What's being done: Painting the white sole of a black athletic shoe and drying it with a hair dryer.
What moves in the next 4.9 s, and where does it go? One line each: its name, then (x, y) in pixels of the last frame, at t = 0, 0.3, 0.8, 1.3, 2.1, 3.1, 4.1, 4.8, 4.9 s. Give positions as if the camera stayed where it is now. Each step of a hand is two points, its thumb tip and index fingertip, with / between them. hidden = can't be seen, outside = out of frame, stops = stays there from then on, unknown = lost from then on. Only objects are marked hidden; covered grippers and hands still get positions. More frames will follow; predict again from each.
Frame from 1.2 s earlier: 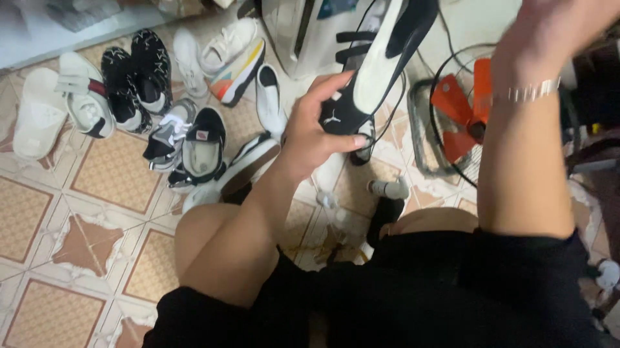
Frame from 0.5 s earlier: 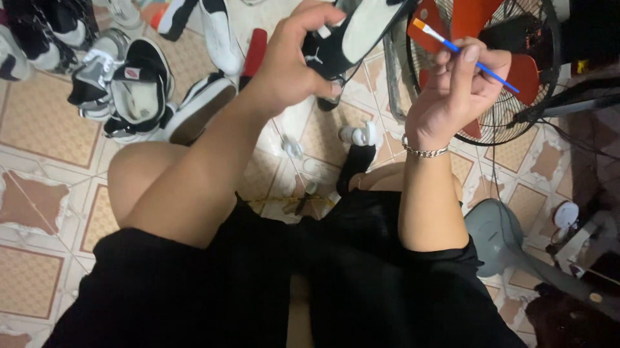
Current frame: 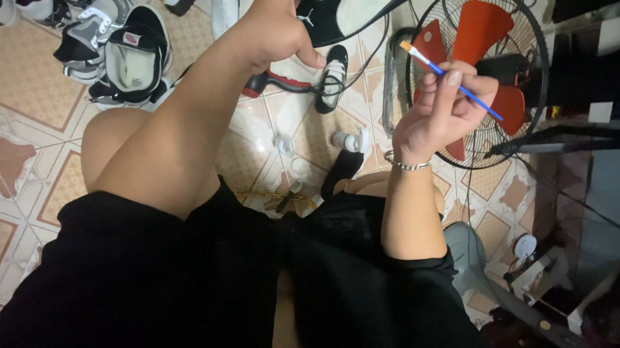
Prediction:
black and white athletic shoe: (354, 15) (361, 22) (371, 25) (372, 25) (372, 28) (375, 31) (378, 32) stops
blue-handled paintbrush: (451, 81) (435, 83) (430, 81) (438, 79) (439, 81) (424, 86) (424, 90) (418, 94) (421, 89)
left hand: (319, 62)/(324, 4) (321, 72)/(340, 10) (323, 80)/(348, 12) (322, 81)/(349, 12) (325, 82)/(351, 15) (325, 85)/(349, 21) (327, 85)/(353, 23) stops
right hand: (457, 74)/(462, 82) (434, 74)/(447, 84) (428, 71)/(443, 80) (435, 70)/(448, 80) (435, 71)/(448, 81) (421, 75)/(438, 85) (418, 77)/(437, 88) stops

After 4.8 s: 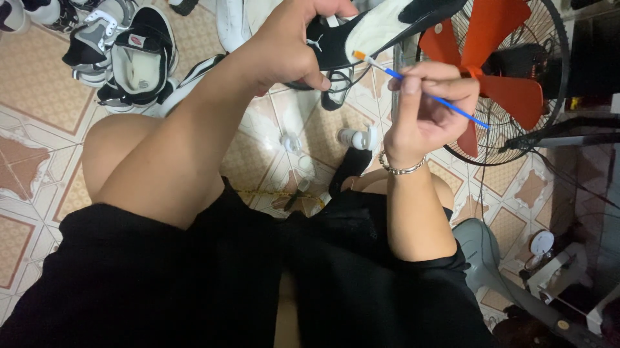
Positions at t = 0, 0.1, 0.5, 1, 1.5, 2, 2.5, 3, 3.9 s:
blue-handled paintbrush: (421, 90) (424, 84) (431, 82) (424, 87) (437, 83) (433, 80) (427, 92) (422, 88) (409, 92)
left hand: (325, 85)/(351, 19) (326, 86)/(353, 21) (326, 85)/(352, 20) (327, 87)/(352, 27) (323, 89)/(351, 28) (323, 93)/(353, 36) (323, 92)/(350, 35) (320, 94)/(348, 38) (320, 87)/(350, 30)
right hand: (414, 75)/(435, 86) (418, 71)/(438, 83) (421, 70)/(442, 83) (418, 73)/(439, 85) (428, 71)/(447, 83) (426, 68)/(445, 80) (415, 78)/(434, 91) (407, 76)/(426, 88) (396, 80)/(417, 93)

